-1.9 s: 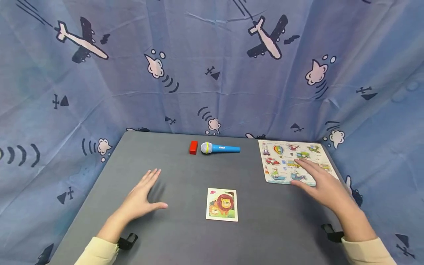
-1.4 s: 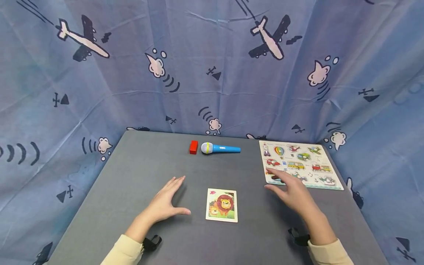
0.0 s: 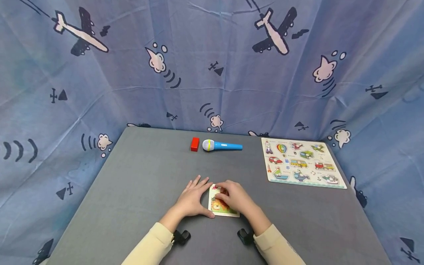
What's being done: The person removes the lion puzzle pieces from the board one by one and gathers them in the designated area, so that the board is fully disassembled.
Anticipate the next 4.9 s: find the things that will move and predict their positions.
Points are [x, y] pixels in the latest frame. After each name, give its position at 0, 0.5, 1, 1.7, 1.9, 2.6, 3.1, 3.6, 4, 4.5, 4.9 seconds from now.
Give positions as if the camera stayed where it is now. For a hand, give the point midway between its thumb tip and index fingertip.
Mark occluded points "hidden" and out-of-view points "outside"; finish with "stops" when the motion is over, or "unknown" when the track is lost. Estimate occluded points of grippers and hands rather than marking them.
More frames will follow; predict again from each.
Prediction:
puzzle piece with pink logo: [216, 190] [216, 190] [216, 190] [216, 189] [218, 187] [246, 187] [255, 188] stops
right hand: [222, 190] [220, 190] [221, 190] [221, 188] [223, 185] [251, 182] [260, 184] [259, 180] [248, 181] [236, 185] [227, 190]

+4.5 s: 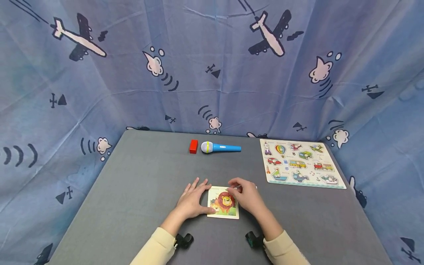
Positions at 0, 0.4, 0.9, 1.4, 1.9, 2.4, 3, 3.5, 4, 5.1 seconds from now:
puzzle piece with top of lion's mane: [224, 194] [224, 194] [223, 193] [224, 193] [230, 189] [251, 187] [266, 191] [267, 192] hidden [268, 192]
right hand: [235, 186] [226, 191] [224, 195] [227, 192] [234, 183] [258, 183] [274, 187] [276, 189] [261, 182] [235, 197]

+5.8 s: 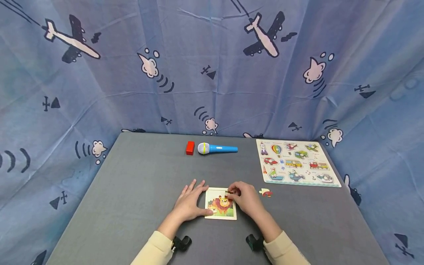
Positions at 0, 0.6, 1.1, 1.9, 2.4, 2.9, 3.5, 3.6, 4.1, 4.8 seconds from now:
corner puzzle piece with mane and ear: [231, 193] [250, 191] [273, 191] [279, 194] stops
right hand: [234, 193] [257, 188] [279, 186] [286, 189] [274, 183] [245, 189] [220, 199] stops

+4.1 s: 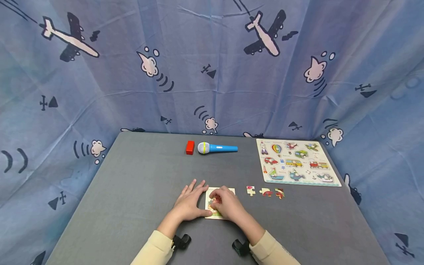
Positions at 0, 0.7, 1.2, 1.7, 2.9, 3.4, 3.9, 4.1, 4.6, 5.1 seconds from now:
puzzle piece with foliage and cub's ears: [213, 201] [214, 200] [214, 203] [215, 199] [253, 202] stops
right hand: [218, 201] [218, 200] [219, 203] [221, 198] [262, 200] [250, 198] [234, 198] [228, 199] stops

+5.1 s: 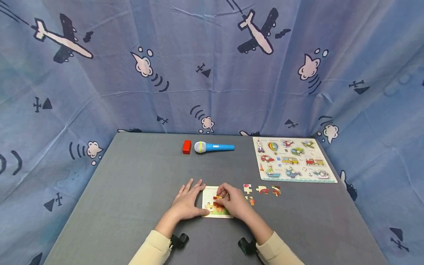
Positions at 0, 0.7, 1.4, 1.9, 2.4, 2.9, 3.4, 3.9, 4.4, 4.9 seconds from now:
puzzle piece with lion's cheek and mane: [218, 200] [250, 196] [265, 203] stops
puzzle piece with lion's face and greenery: [225, 202] [225, 202] [225, 202] [225, 202] [225, 202] [224, 200] [225, 200] [233, 192] [265, 195] [278, 202]
right hand: [224, 197] [255, 191] [272, 199] [263, 191] [237, 194] [229, 200] [230, 202] [237, 192] [272, 190] [285, 198]

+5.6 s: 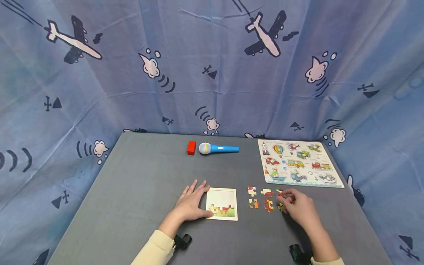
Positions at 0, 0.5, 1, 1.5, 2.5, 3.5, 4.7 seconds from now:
puzzle piece with yellow cub face: [214, 211] [214, 211] [214, 211] [213, 211] [214, 211] [254, 220] hidden
right hand: [286, 195] [257, 190] [225, 204] [219, 209] [221, 209] [260, 215] [239, 202]

